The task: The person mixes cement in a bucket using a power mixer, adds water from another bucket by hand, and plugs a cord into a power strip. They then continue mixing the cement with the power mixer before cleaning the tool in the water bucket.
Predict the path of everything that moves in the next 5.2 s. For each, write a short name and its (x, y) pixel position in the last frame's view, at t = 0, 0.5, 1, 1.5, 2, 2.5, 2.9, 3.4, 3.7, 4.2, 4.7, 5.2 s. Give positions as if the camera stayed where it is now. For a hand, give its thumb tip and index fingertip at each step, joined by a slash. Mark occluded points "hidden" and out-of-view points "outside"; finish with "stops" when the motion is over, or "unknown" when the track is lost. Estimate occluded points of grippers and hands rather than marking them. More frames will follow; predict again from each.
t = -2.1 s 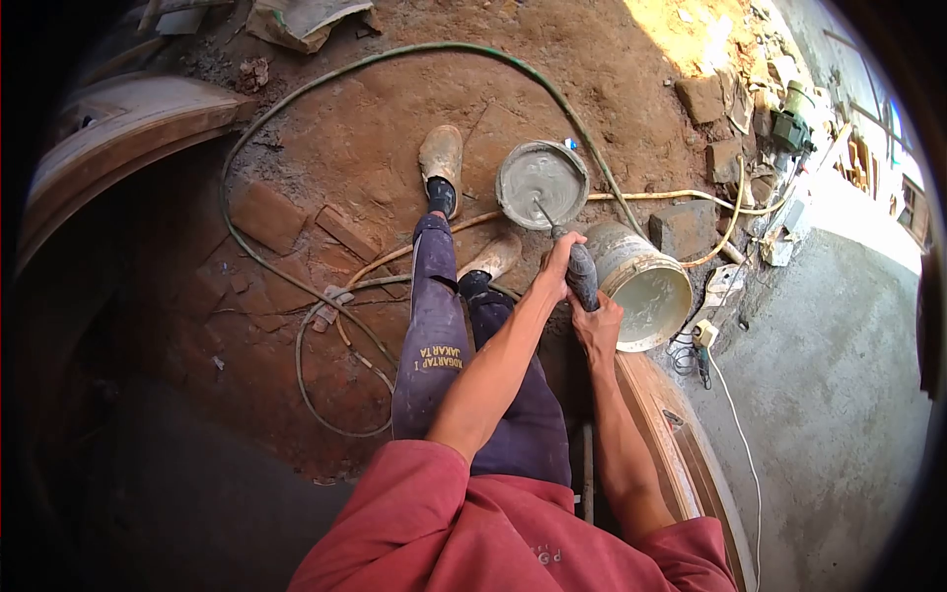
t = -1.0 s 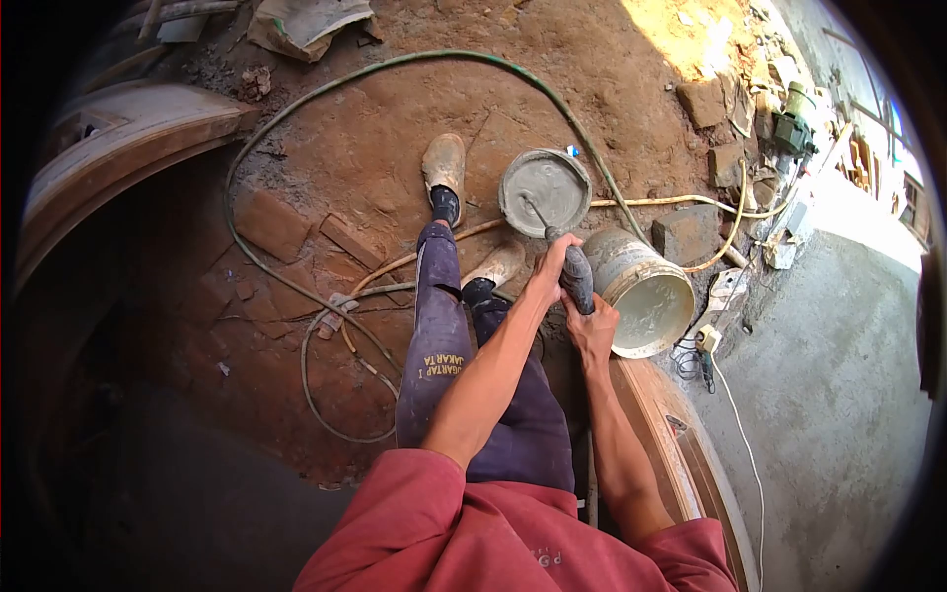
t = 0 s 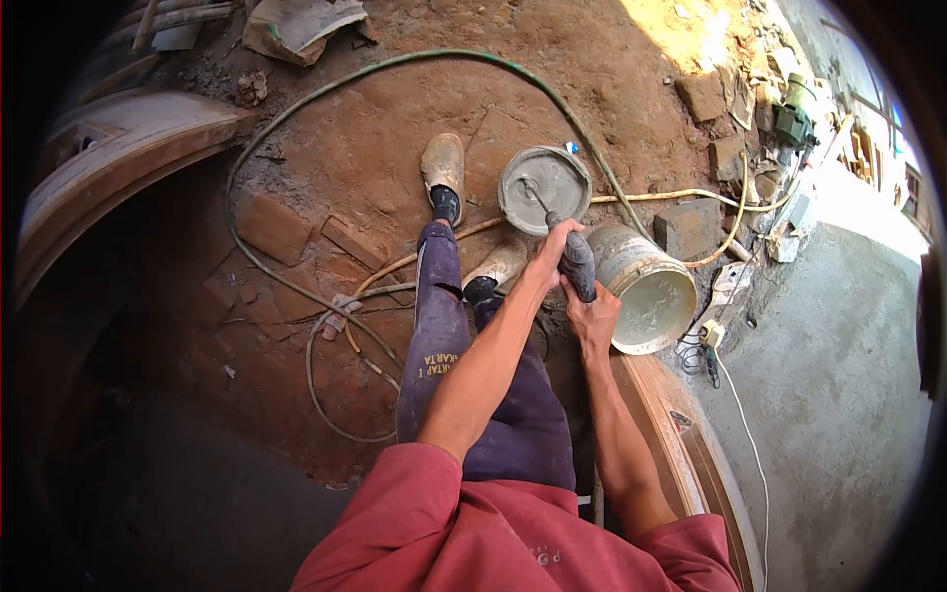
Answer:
gray power drill mixer: (570, 246) (578, 237) (590, 237) (596, 239) (600, 242) (601, 248) (599, 254) (590, 257) (585, 259) (576, 260) (572, 253) (577, 242)
left hand: (580, 221)/(579, 234) (588, 214)/(587, 226) (601, 215)/(598, 228) (607, 219)/(602, 232) (610, 222)/(606, 235) (612, 227)/(609, 241) (610, 233)/(607, 248) (600, 236)/(597, 249) (594, 238)/(593, 251) (585, 238)/(583, 251) (579, 231)/(579, 242) (587, 221)/(583, 232)
right hand: (565, 275)/(582, 283) (573, 265)/(589, 281) (583, 263)/(599, 280) (588, 268)/(604, 282) (593, 270)/(608, 282) (594, 276)/(610, 291) (595, 284)/(610, 293) (588, 288)/(602, 296) (583, 293)/(597, 301) (573, 293)/(586, 300) (568, 285)/(582, 289) (571, 273)/(586, 284)

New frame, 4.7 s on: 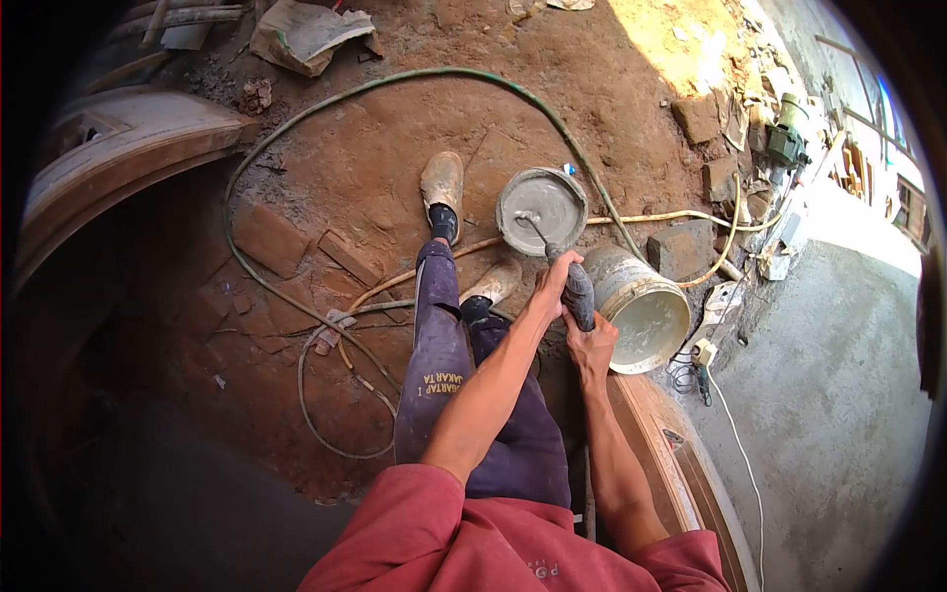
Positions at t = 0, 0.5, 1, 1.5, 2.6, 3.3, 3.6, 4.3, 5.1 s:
gray power drill mixer: (570, 274) (576, 263) (590, 259) (596, 271) (582, 284) (570, 274) (574, 265) (594, 261) (582, 283)
left hand: (577, 252)/(577, 263) (585, 242)/(581, 253) (601, 239)/(597, 252) (605, 252)/(601, 266) (589, 264)/(587, 277) (579, 254)/(576, 268) (583, 244)/(579, 258) (605, 242)/(601, 255) (593, 263)/(589, 277)
right hand: (566, 306)/(580, 310) (570, 294)/(584, 304) (584, 288)/(601, 303) (589, 300)/(602, 313) (576, 318)/(589, 323) (565, 307)/(577, 314) (567, 296)/(582, 306) (588, 290)/(603, 304) (578, 315)/(592, 326)

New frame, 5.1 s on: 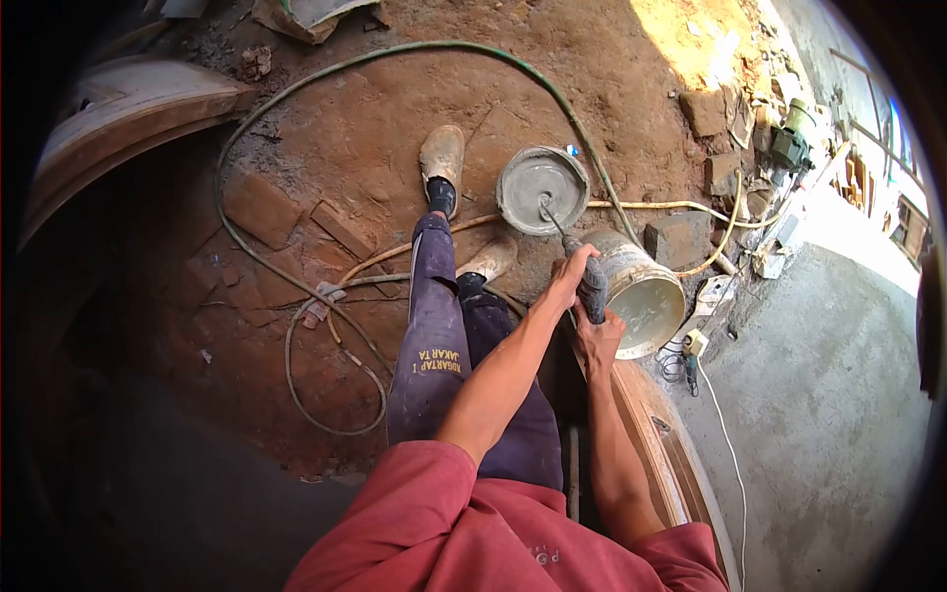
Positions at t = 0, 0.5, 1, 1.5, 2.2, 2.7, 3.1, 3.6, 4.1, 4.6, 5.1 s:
gray power drill mixer: (583, 265) (571, 257) (587, 240) (601, 249) (573, 261) (591, 238) (600, 250) (577, 259) (589, 241) (599, 252) (574, 260)
left hand: (595, 246)/(590, 259) (581, 235)/(578, 250) (595, 219)/(589, 233) (611, 232)/(605, 246) (584, 240)/(579, 254) (600, 217)/(597, 232) (611, 233)/(605, 246) (589, 240)/(585, 252) (596, 219)/(592, 234) (610, 235)/(604, 248) (583, 238)/(579, 254)
right hand: (577, 297)/(590, 308) (565, 286)/(579, 297) (578, 267)/(590, 281) (592, 276)/(602, 289) (566, 290)/(578, 302) (581, 267)/(595, 281) (593, 278)/(607, 291) (574, 290)/(587, 299) (581, 269)/(594, 282) (591, 280)/(604, 292) (568, 290)/(581, 300)

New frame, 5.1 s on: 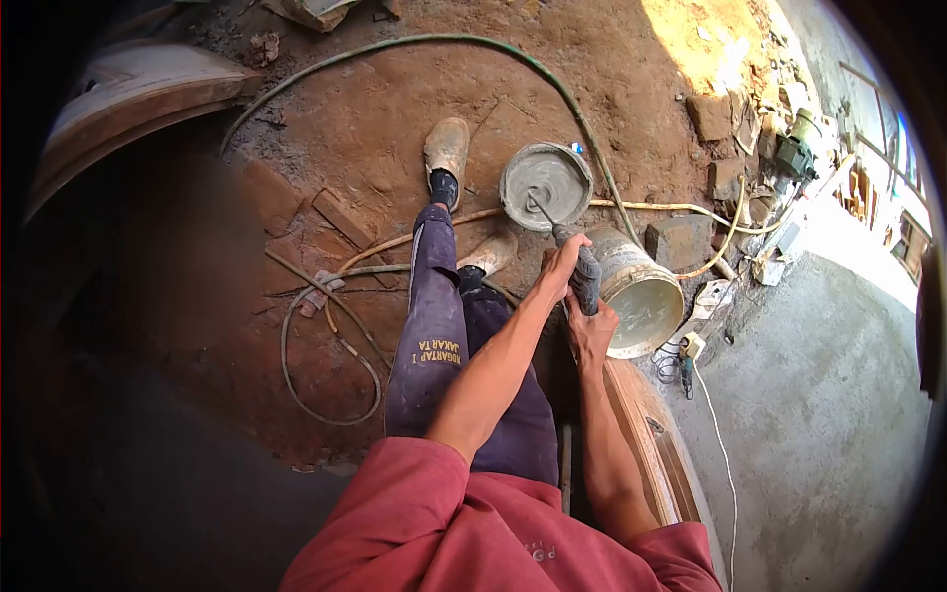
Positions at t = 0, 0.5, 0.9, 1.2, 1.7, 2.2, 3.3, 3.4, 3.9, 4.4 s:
gray power drill mixer: (576, 256) (595, 239) (597, 251) (588, 252) stops
left hand: (586, 235)/(581, 251) (606, 219)/(598, 233) (607, 231)/(599, 246) (598, 231)/(592, 246) stops
right hand: (569, 286)/(581, 297) (585, 266)/(596, 281) (589, 278)/(599, 291) (580, 280)/(593, 292) stops

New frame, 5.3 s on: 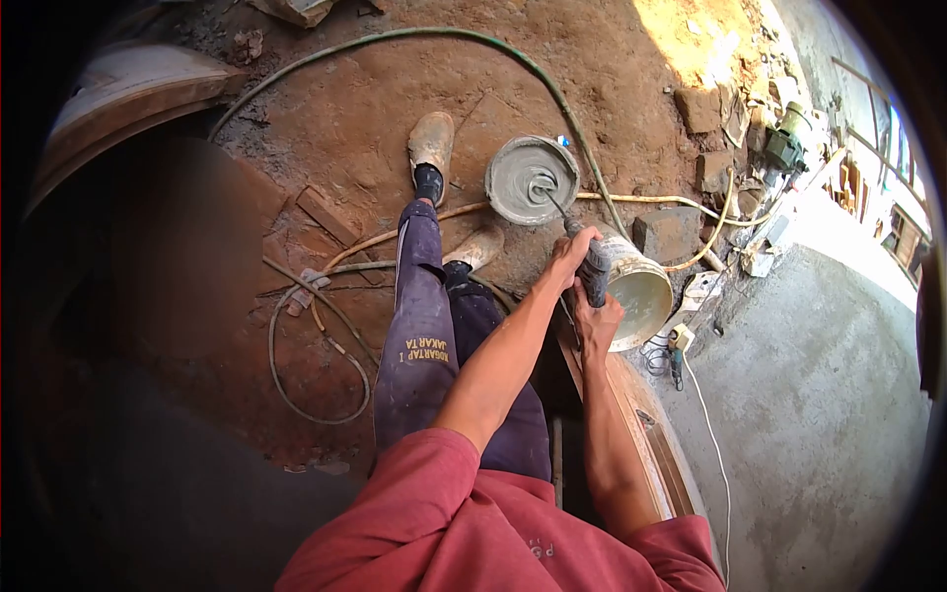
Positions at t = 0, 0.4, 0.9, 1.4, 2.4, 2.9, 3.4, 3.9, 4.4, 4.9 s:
gray power drill mixer: (586, 249) (578, 254) (565, 249) (566, 233) (595, 234) (587, 252) (576, 256) (564, 251) (560, 239) (569, 227)
left hand: (594, 229)/(590, 243) (589, 235)/(585, 249) (573, 228)/(570, 242) (574, 208)/(572, 223) (604, 214)/(598, 229) (598, 237)/(591, 251) (587, 237)/(581, 250) (572, 232)/(569, 246) (567, 214)/(566, 231) (577, 205)/(576, 219)
right hand: (577, 276)/(590, 290) (572, 284)/(586, 295) (558, 280)/(573, 288) (560, 262)/(574, 274) (586, 260)/(597, 273) (580, 283)/(591, 297) (569, 282)/(579, 295) (557, 281)/(572, 293) (554, 268)/(570, 280) (561, 255)/(577, 270)

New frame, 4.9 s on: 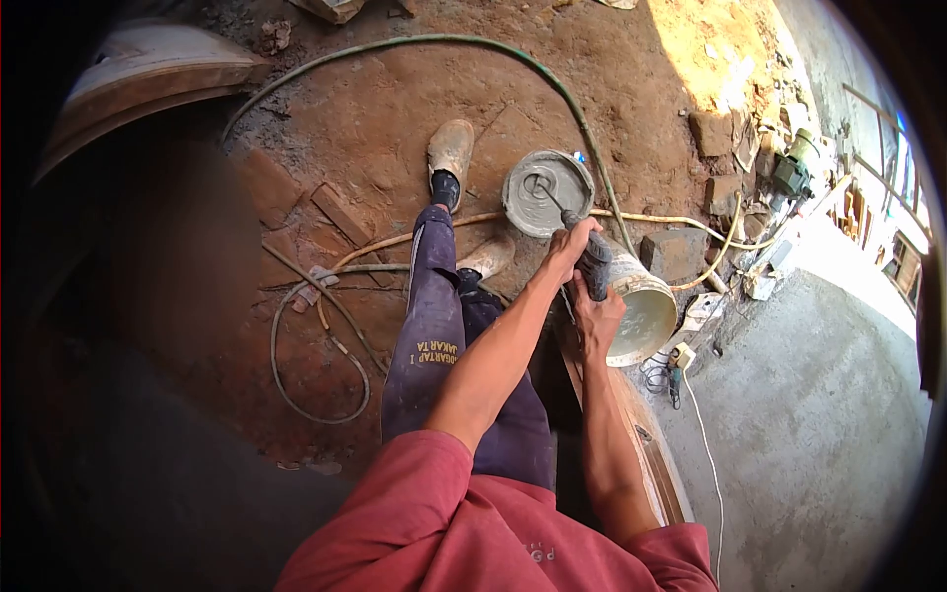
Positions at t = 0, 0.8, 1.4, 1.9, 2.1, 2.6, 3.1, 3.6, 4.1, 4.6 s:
gray power drill mixer: (584, 241) (607, 249) (593, 268) (580, 266) (577, 261) (586, 248) (596, 250) stops
left hand: (594, 220)/(591, 234) (618, 230)/(612, 243) (603, 250)/(598, 266) (588, 244)/(585, 260) (587, 242)/(583, 256) (596, 222)/(590, 239) (606, 228)/(600, 243) stops
right hand: (577, 268)/(590, 284) (598, 275)/(609, 291) (585, 294)/(596, 308) (572, 292)/(582, 302) (571, 290)/(581, 303) (579, 272)/(590, 288) (587, 274)/(597, 287) (586, 284)/(596, 296) (584, 280)/(595, 295) (583, 277)/(594, 291)

